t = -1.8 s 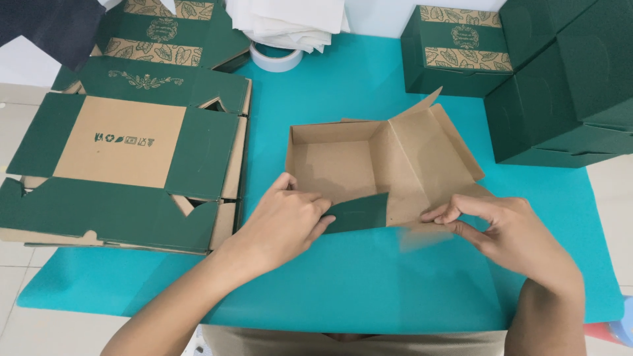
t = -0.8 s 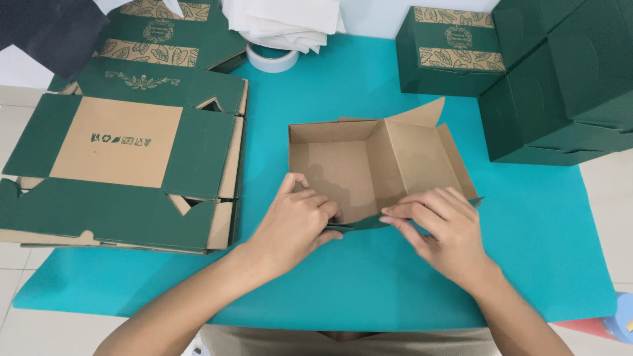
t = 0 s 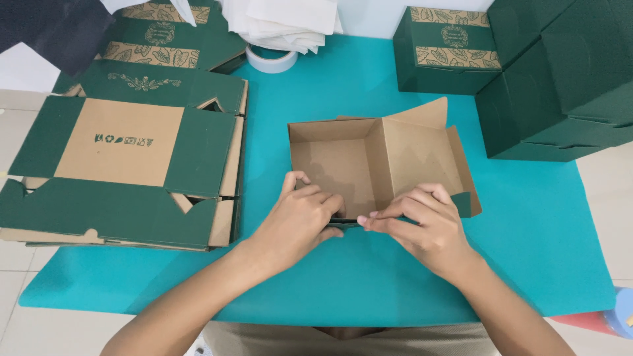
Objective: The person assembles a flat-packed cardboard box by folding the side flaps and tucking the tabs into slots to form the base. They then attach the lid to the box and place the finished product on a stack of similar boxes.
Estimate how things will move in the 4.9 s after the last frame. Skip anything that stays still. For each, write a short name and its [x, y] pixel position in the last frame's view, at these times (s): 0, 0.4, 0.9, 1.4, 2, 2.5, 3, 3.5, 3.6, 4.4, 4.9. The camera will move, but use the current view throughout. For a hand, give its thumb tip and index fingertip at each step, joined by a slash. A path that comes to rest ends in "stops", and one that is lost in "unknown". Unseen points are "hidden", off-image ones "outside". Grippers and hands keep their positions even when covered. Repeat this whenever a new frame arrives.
green cardboard box with leaf-patterned lid: [376, 168] [380, 169] [373, 170] [376, 170] [379, 175] [377, 177] [366, 169] [358, 175] [361, 176] [362, 182] [358, 177]
left hand: [336, 233]/[334, 210] [334, 242]/[326, 239] [316, 236]/[302, 238] [317, 234]/[305, 235] [302, 228]/[315, 222] [318, 240]/[332, 231] [342, 244]/[338, 238] [277, 226]/[276, 193] [283, 223]/[286, 191] [284, 179]/[282, 149] [314, 91]/[311, 99]
right hand: [366, 217]/[371, 227] [370, 218]/[357, 211] [361, 220]/[370, 221] [362, 221]/[371, 224] [360, 227]/[362, 227] [358, 234]/[358, 231] [407, 219]/[360, 222] [421, 193]/[400, 204] [423, 192]/[402, 203] [442, 155]/[437, 140] [419, 90]/[418, 95]

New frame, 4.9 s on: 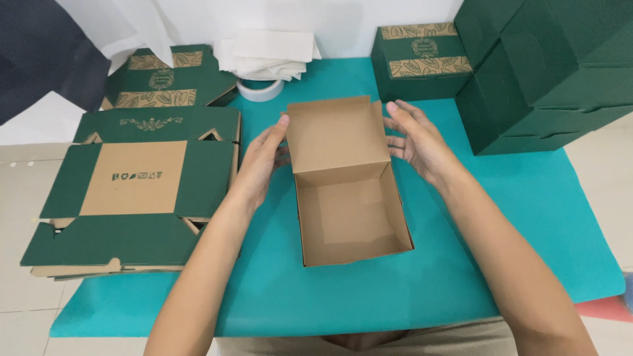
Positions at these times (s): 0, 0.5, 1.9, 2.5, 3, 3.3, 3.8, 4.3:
green cardboard box with leaf-patterned lid: [346, 186] [348, 184] [360, 209] [361, 220] stops
left hand: [294, 114]/[296, 120] [289, 150]/[280, 100] [295, 182]/[296, 155] [279, 228]/[298, 205] [292, 247]/[300, 219] [296, 248]/[303, 222] [298, 247]/[305, 220] [292, 262]/[298, 230]
right hand: [391, 101]/[397, 104] [401, 129]/[412, 84] [373, 166]/[443, 115] [439, 205]/[421, 193] [432, 227]/[418, 209] [428, 237]/[416, 217] [425, 239]/[413, 218] [431, 251]/[411, 224]

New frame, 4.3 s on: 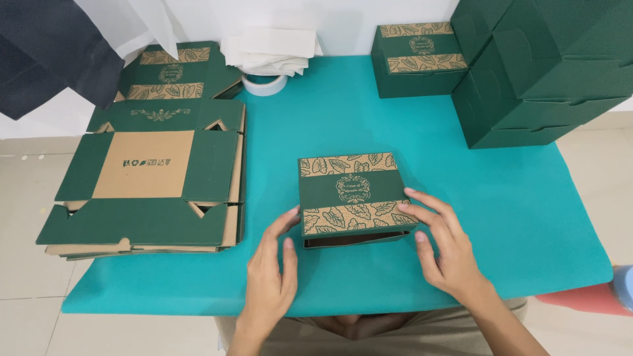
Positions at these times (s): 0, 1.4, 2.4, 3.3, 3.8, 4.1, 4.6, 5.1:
left hand: [288, 241]/[295, 212] [304, 243]/[303, 226] [301, 243]/[303, 227] [299, 249]/[308, 236] [333, 196]/[333, 171] [342, 205]/[344, 162] [334, 201]/[306, 160] [277, 269]/[283, 230]
right hand: [420, 232]/[403, 208] [403, 235]/[396, 227] [413, 241]/[412, 239] [400, 250]/[406, 241] [361, 192]/[373, 164] [352, 199]/[353, 163] [364, 202]/[388, 165] [389, 281]/[406, 234]

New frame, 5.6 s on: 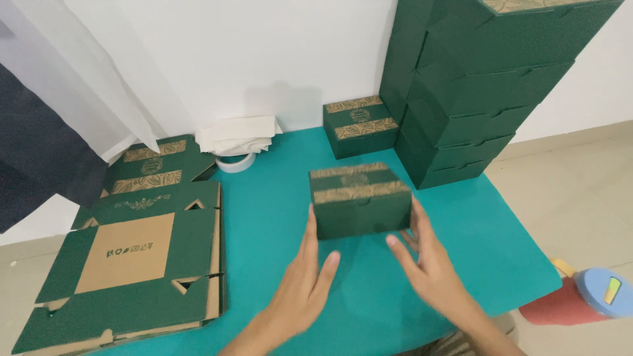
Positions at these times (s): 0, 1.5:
green cardboard box with leaf-patterned lid: [360, 201] [367, 107]
left hand: [338, 253]/[312, 209] [360, 148]/[336, 119]
right hand: [392, 242]/[414, 195] [354, 159]/[371, 131]

